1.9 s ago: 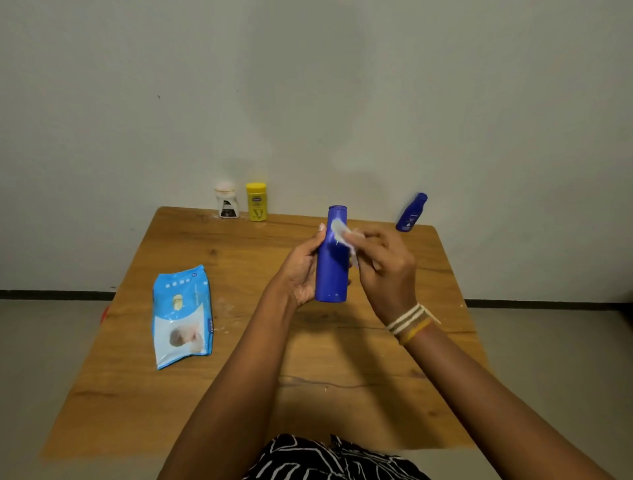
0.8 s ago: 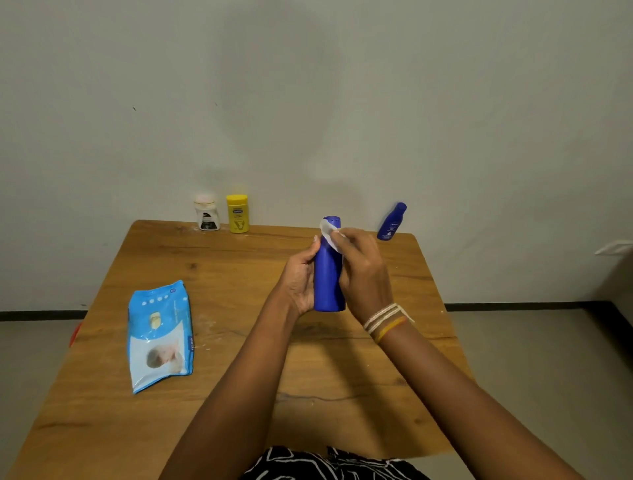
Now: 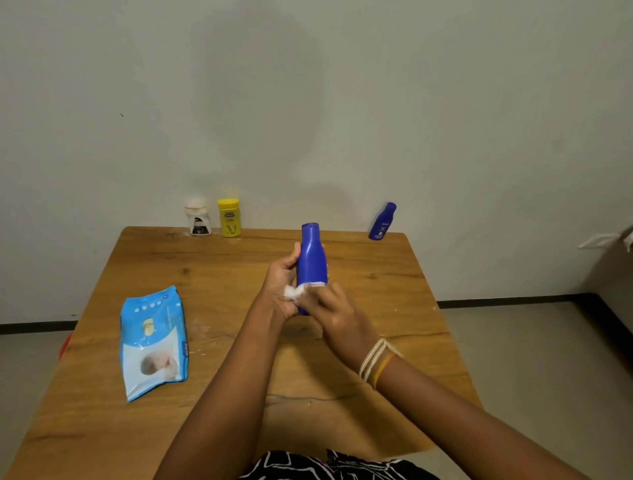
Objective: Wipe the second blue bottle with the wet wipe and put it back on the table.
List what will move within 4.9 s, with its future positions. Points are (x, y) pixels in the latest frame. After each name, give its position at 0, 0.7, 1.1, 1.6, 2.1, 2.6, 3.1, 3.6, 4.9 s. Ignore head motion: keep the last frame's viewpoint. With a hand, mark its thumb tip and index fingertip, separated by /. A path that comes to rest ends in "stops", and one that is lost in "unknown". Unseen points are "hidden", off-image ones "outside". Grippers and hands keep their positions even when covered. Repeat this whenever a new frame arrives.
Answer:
blue lotion bottle: (312, 267) (307, 274) (314, 277) (313, 276) (312, 272) (315, 277) (317, 276) (313, 266) (318, 255)
white wet wipe: (300, 291) (319, 312) (307, 252) (306, 236) (327, 288) (340, 278) (310, 234) (313, 306) (321, 259)
left hand: (306, 244)/(328, 253) (296, 248)/(325, 255) (306, 253)/(331, 259) (307, 251)/(328, 254) (305, 245)/(322, 262) (311, 250)/(332, 264) (316, 251)/(328, 259) (305, 241)/(317, 249) (313, 236)/(315, 239)
right hand: (317, 315)/(301, 297) (338, 329)/(320, 305) (321, 266)/(311, 251) (313, 251)/(307, 236) (333, 297)/(324, 278) (326, 287)/(334, 265) (323, 260)/(316, 234) (336, 330)/(318, 306) (333, 300)/(323, 264)

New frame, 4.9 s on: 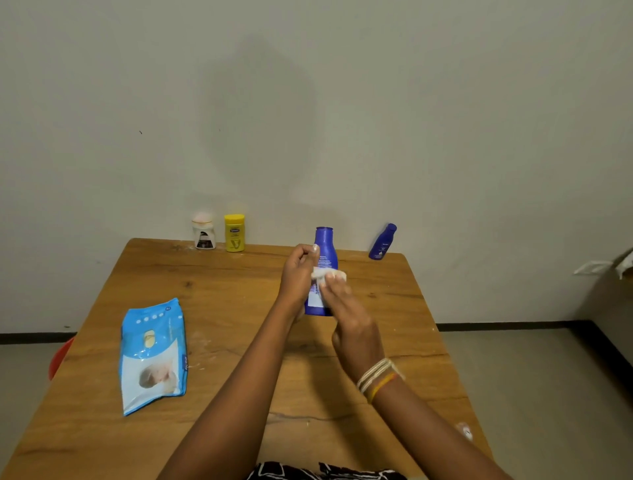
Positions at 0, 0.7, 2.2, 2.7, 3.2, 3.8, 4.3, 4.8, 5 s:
blue lotion bottle: (323, 271) (320, 274) (328, 283) (321, 281) (313, 291) (314, 285) (305, 293) (303, 294) (310, 295)
white wet wipe: (326, 275) (310, 236) (318, 247) (351, 287) (328, 305) (344, 305) (319, 315) (317, 305) (347, 300)
left hand: (319, 252)/(321, 255) (313, 251)/(332, 250) (327, 257)/(332, 252) (314, 254)/(316, 259) (300, 265)/(319, 277) (305, 268)/(311, 278) (306, 266)/(311, 282) (303, 271)/(308, 285) (300, 281)/(306, 289)
right hand: (337, 316)/(328, 280) (322, 268)/(313, 243) (338, 267)/(323, 240) (368, 300)/(355, 277) (357, 325)/(336, 302) (358, 321)/(351, 294) (349, 336)/(325, 318) (349, 324)/(322, 303) (370, 324)/(352, 296)

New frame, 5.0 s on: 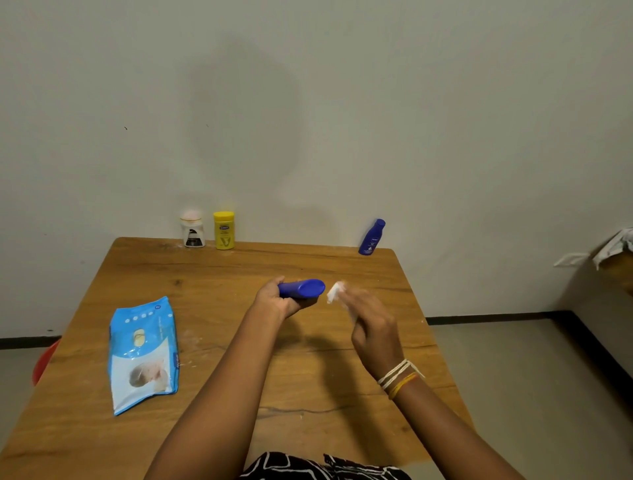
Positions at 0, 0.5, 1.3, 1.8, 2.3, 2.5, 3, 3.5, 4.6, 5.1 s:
blue lotion bottle: (301, 289) (307, 291) (312, 277) (315, 272) (318, 270) (314, 269) (321, 267) (315, 282) stops
white wet wipe: (337, 292) (305, 307) (312, 256) (349, 248) (338, 257) (321, 253) (335, 248) (323, 262) (316, 251) (308, 235)
left hand: (291, 275)/(297, 283) (296, 277)/(305, 282) (328, 286)/(331, 262) (331, 285)/(334, 275) (336, 284)/(338, 270) (331, 281)/(331, 261) (334, 282)/(339, 266) (335, 276)/(342, 263) (311, 235)/(330, 254) (312, 237)/(334, 240)
right hand: (360, 315)/(342, 287) (333, 327)/(314, 298) (333, 280)/(316, 251) (359, 265)/(349, 240) (349, 271)/(342, 252) (345, 287)/(328, 256) (356, 273)/(340, 245) (347, 267)/(335, 252) (325, 277)/(318, 249) (321, 272)/(310, 243)

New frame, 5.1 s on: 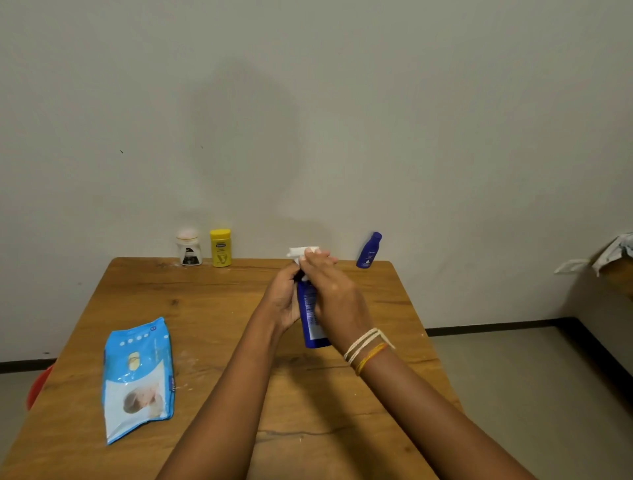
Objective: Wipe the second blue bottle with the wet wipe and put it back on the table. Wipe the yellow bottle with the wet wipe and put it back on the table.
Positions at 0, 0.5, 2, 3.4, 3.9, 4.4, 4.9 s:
blue lotion bottle: (311, 306) (304, 305) (299, 312) (347, 247) stops
white wet wipe: (302, 254) (297, 251) (315, 340) (352, 258) (351, 270) (349, 279) (269, 270)
left hand: (306, 256)/(328, 258) (297, 255)/(322, 264) (274, 274)/(290, 285) (343, 252)/(339, 245) (343, 258)/(339, 247) (332, 262)/(325, 252) (238, 266)/(233, 263)
right hand: (316, 292)/(304, 262) (321, 270)/(303, 248) (335, 357)/(318, 350) (344, 254)/(348, 251) (345, 264)/(351, 265) (346, 261)/(348, 269) (262, 270)/(264, 269)

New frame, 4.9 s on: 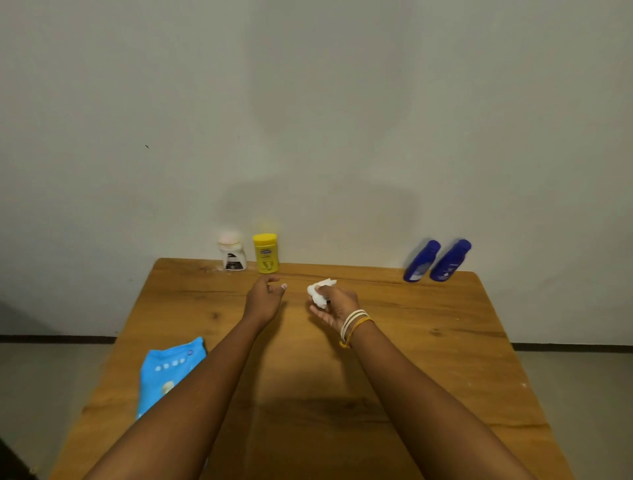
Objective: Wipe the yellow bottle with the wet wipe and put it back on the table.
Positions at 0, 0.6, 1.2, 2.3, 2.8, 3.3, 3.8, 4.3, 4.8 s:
white wet wipe: (320, 292) (296, 285) (314, 267) (532, 388) (522, 342) (532, 337) (542, 332) (541, 242) (445, 335)
yellow Vaseline bottle: (266, 253) (267, 251) (287, 261) (492, 367) (451, 310) (452, 288) (470, 300) (474, 306) (432, 306)
left hand: (283, 283)/(279, 278) (281, 257)/(256, 252) (301, 262)/(293, 257) (523, 357)/(517, 351) (499, 332)/(477, 294) (499, 302)/(471, 272) (454, 258)/(504, 288) (453, 268)/(507, 296) (418, 276)/(454, 296)
right hand: (313, 292)/(315, 289) (292, 280)/(291, 280) (311, 262)/(311, 262) (539, 354)/(531, 357) (539, 312)/(513, 317) (564, 315)/(517, 314) (560, 311)/(539, 321) (593, 286)/(583, 259) (465, 394)/(436, 345)

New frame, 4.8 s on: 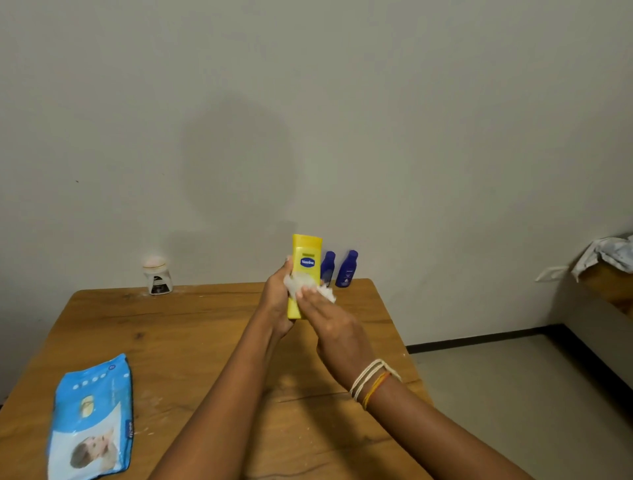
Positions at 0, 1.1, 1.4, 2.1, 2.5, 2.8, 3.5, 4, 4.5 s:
white wet wipe: (307, 288) (317, 229) (309, 302) (302, 307) (313, 239) (302, 303) (294, 313) (305, 286) (305, 264)
yellow Vaseline bottle: (305, 276) (321, 278) (312, 271) (310, 269) (312, 278) (304, 278) (304, 284) (310, 286) (307, 281)
left hand: (293, 257)/(318, 268) (309, 256)/(335, 264) (296, 252)/(324, 265) (295, 248)/(321, 260) (306, 256)/(324, 260) (299, 247)/(319, 265) (293, 257)/(327, 264) (302, 262)/(331, 269) (302, 258)/(328, 263)
right hand: (323, 324)/(301, 294) (341, 261)/(333, 240) (318, 328)/(306, 311) (321, 330)/(309, 308) (329, 267)/(322, 247) (329, 321)/(315, 304) (311, 331)/(301, 317) (314, 317)/(307, 298) (310, 297)/(307, 271)

